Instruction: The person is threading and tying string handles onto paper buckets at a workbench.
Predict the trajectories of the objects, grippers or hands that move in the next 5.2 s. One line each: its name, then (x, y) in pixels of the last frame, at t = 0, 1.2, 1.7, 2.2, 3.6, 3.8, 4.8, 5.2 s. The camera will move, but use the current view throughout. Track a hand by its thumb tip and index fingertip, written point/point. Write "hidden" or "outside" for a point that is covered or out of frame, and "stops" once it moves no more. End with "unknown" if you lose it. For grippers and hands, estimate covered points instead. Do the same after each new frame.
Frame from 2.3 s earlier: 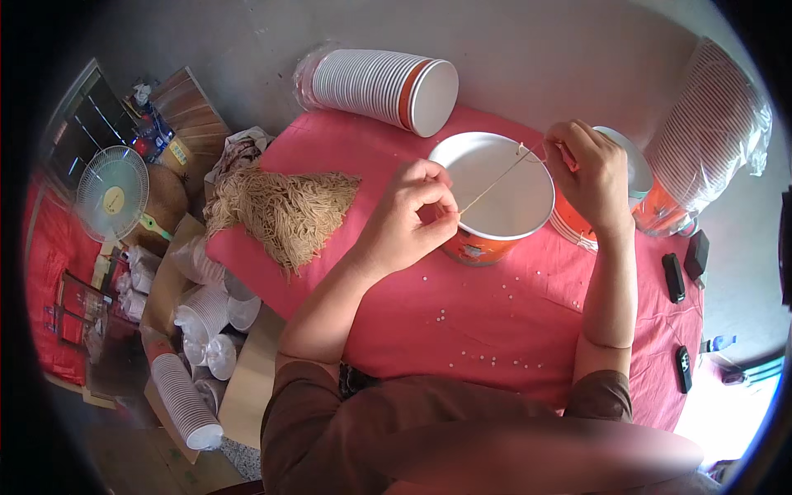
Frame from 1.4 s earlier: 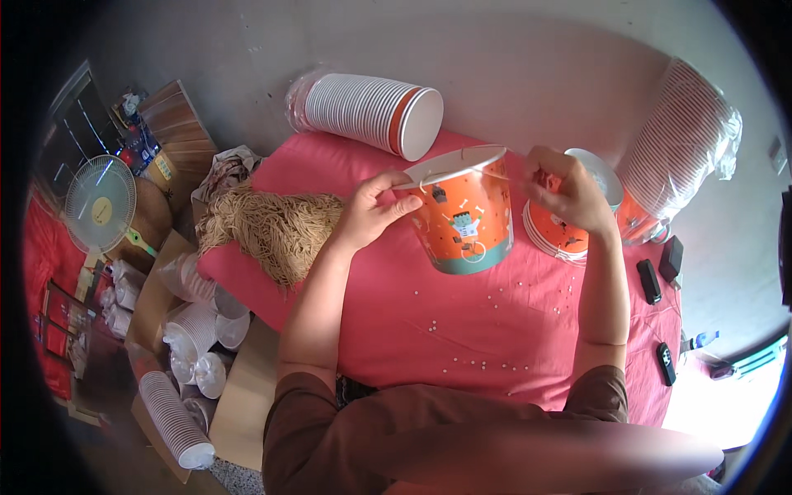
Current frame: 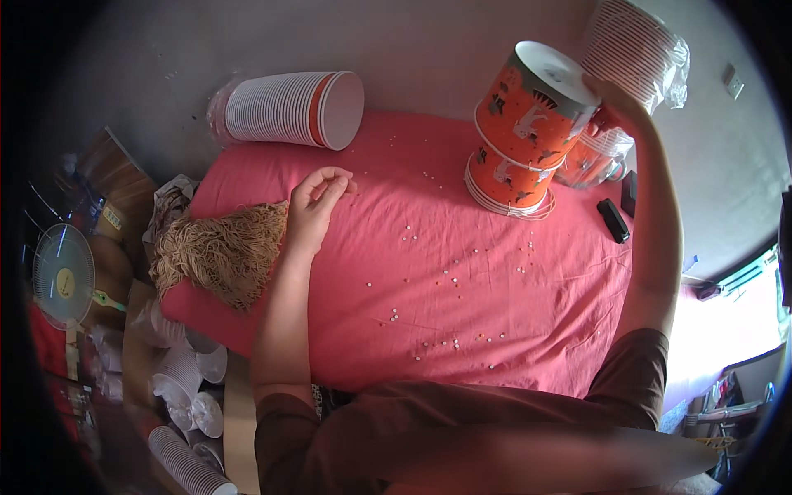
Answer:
orange printed paper bucket: (536, 106) (518, 153) stops
orange printed paper bucket: (339, 110) (339, 110) (339, 110) (339, 110) (363, 107) (381, 110) (398, 137) (372, 201)
left hand: (343, 178)/(349, 175) (349, 182)/(355, 179) (346, 181)/(353, 178) (333, 178)/(334, 172) (333, 187)/(324, 180) (336, 188)/(327, 175) (348, 183)/(340, 159) (306, 159)/(333, 153)
right hand: (584, 72)/(584, 106) (558, 116)/(561, 152) (560, 117)/(557, 141) (524, 99)/(528, 91) (355, 139)/(362, 129) (374, 144)/(375, 135) (417, 152)/(417, 142) (403, 245)/(399, 233)

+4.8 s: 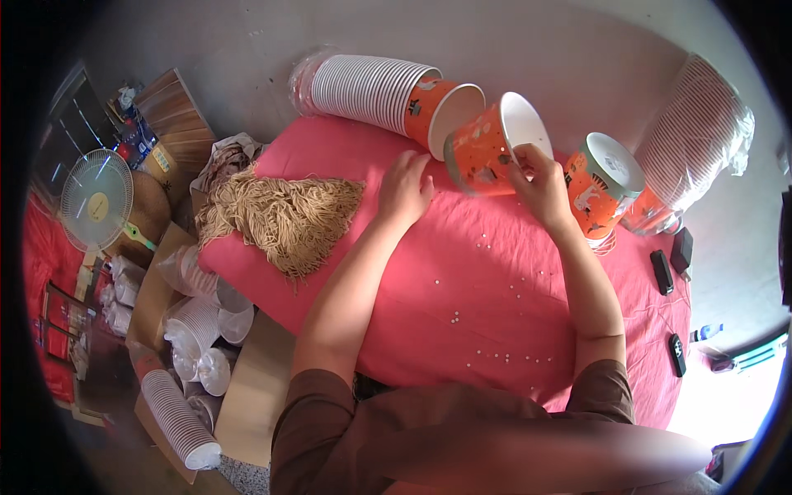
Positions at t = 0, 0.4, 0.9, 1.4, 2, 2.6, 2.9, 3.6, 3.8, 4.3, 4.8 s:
orange printed paper bucket: (497, 146) (468, 200) (462, 238) (464, 235) (461, 225) (512, 209) stops
piece of tan string: hidden hidden hidden hidden hidden hidden hidden hidden hidden (381, 190) (467, 241)
left hand: (430, 179)/(427, 153) (401, 143)/(426, 145) (427, 160)/(447, 168) (425, 192)/(449, 182) (414, 166)/(440, 162) (347, 162)/(343, 162) (312, 184)/(310, 184) (315, 202)/(318, 203) (314, 203)/(317, 203) (375, 198)/(374, 192) (459, 244)/(460, 239)
right hand: (510, 165)/(511, 156) (487, 250)/(488, 237) (485, 306)/(484, 299) (480, 303)/(483, 297) (478, 297)/(479, 290) (488, 249)/(488, 233) (483, 241)/(480, 223) (487, 242)/(481, 221) (486, 241)/(481, 223) (486, 243)/(479, 222) (501, 242)/(491, 203)

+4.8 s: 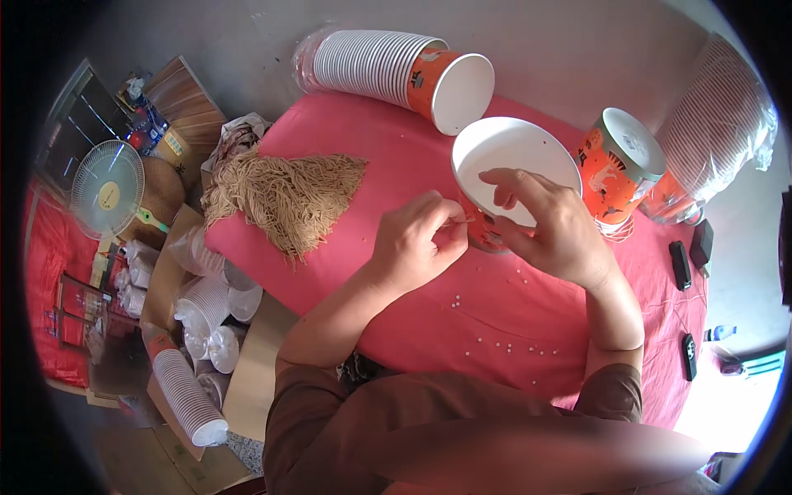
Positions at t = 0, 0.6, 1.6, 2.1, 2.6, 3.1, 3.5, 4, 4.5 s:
piece of tan string: (468, 222) (476, 214) (484, 211) (518, 188) (496, 211) (497, 218) (499, 215) (510, 191) (513, 202)
left hand: (459, 225)/(459, 219) (467, 217)/(462, 214) (479, 218)/(468, 213) (462, 221)/(455, 209) (453, 228)/(469, 221) (453, 219)/(457, 210) (457, 198)/(466, 200) (482, 177)/(486, 173) (499, 212)/(503, 204)
right hand: (503, 224)/(492, 180) (507, 206)/(499, 196) (499, 204)/(494, 201) (606, 133)/(594, 134) (761, 229)/(730, 255) (530, 226)/(533, 211) (524, 228)/(530, 222) (524, 200)/(517, 187) (525, 196)/(518, 181)

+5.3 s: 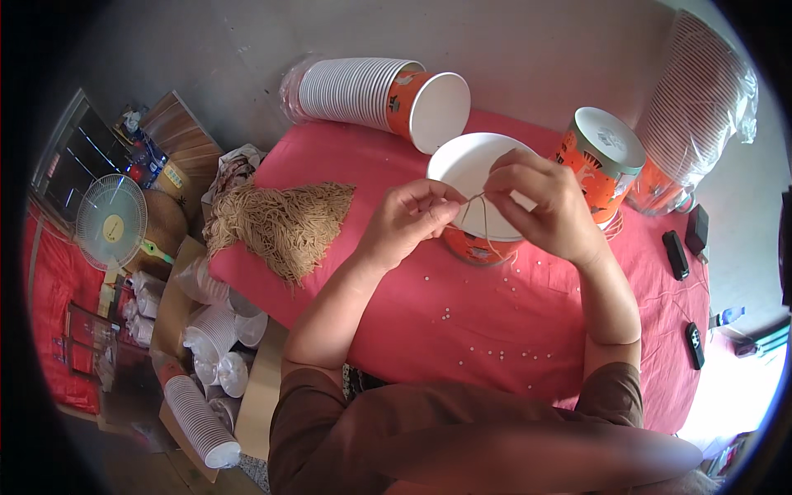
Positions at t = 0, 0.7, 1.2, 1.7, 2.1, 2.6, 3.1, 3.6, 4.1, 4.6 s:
piece of tan string: (478, 203) (475, 221) (469, 228) (470, 231) (464, 232) (462, 221) (462, 215) (464, 207) (469, 204) (473, 209)
left hand: (454, 205)/(462, 204) (458, 216)/(464, 213) (461, 222)/(459, 218) (460, 217)/(460, 211) (452, 215)/(453, 210) (446, 208)/(451, 207) (441, 202)/(450, 203) (455, 205)/(456, 201) (447, 201)/(447, 197) (451, 208)/(452, 203)
right hand: (499, 198)/(497, 190) (485, 211)/(482, 203) (483, 214)/(479, 209) (471, 217)/(475, 222) (466, 217)/(472, 207) (470, 217)/(471, 206) (473, 215)/(467, 205) (477, 207)/(481, 199) (488, 204)/(489, 198) (492, 210)/(494, 198)

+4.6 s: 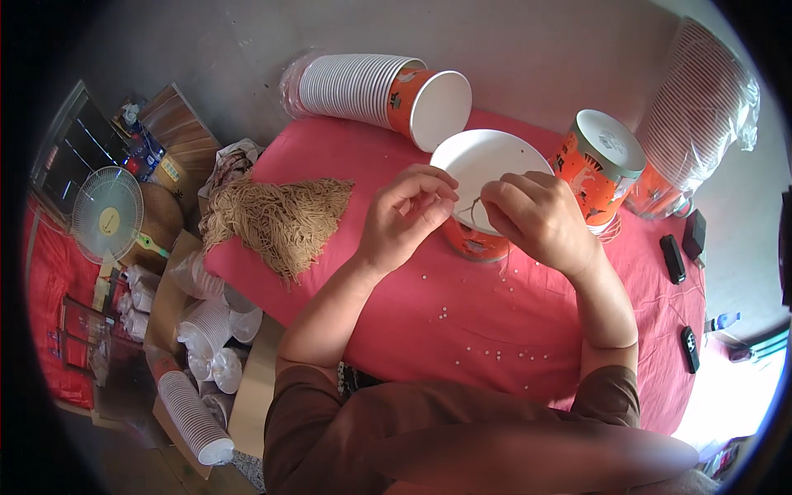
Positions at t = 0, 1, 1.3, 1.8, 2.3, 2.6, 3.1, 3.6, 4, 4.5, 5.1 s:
orange printed paper bucket: (490, 192) (490, 192) (490, 192) (492, 191) (448, 172) stops
piece of tan string: (474, 208) (500, 192) (505, 189) (509, 191) (474, 174) (478, 209) (434, 196) (431, 195) (432, 195) (449, 195) (414, 177)
left hand: (452, 207)/(453, 201) (453, 220)/(451, 213) (453, 224)/(452, 216) (494, 258)/(504, 233) (399, 155)/(394, 146) (388, 155)/(392, 150) (484, 230)/(491, 239) (479, 236)/(485, 225) (490, 236)/(501, 233) (473, 218)/(479, 223) (460, 216)/(457, 210)
right hand: (492, 210)/(495, 197) (548, 178)/(552, 169) (572, 157)/(577, 152) (568, 164)/(572, 159) (611, 256)/(609, 233) (555, 222)/(551, 210) (491, 193)/(484, 186) (490, 191)/(484, 185) (485, 199)/(479, 192) (505, 180)/(498, 170) (484, 228)/(469, 190)

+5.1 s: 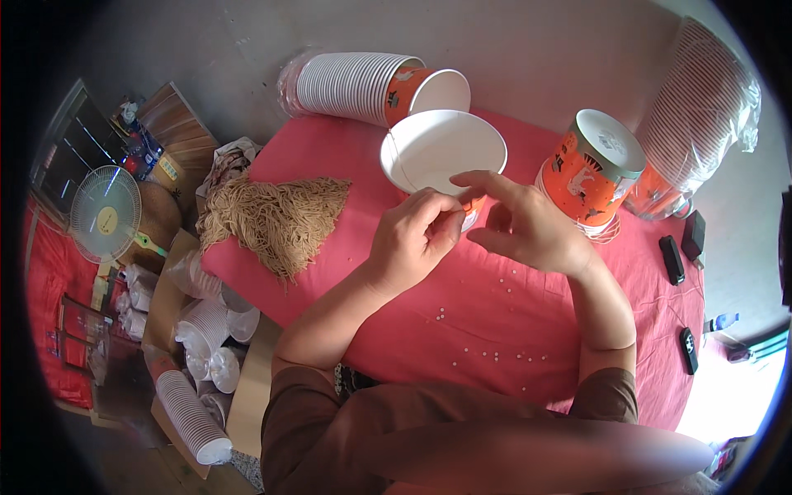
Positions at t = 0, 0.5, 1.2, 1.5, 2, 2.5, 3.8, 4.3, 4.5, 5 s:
orange printed paper bucket: (443, 168) (443, 168) (464, 171) (472, 170) (502, 155) (502, 155) (498, 183) stops
piece of tan string: (411, 177) (412, 177) (441, 165) (459, 167) (497, 146) (500, 146) (501, 167) (499, 172) (485, 207) (473, 207)
left hand: (457, 217)/(455, 211) (462, 223)/(456, 207) (448, 204)/(440, 188) (461, 219)/(459, 200) (453, 219)/(462, 213) (454, 221)/(461, 214) (464, 220)/(455, 211) (436, 195)/(433, 193) (410, 174)/(410, 171) (456, 205)/(458, 186)
right hand: (482, 229)/(467, 190) (491, 207)/(486, 197) (495, 183)/(495, 177) (493, 195)/(492, 192) (501, 219)/(505, 211) (497, 222)/(502, 215) (484, 223)/(479, 213) (492, 207)/(492, 200) (505, 197)/(502, 185) (486, 212)/(478, 198)

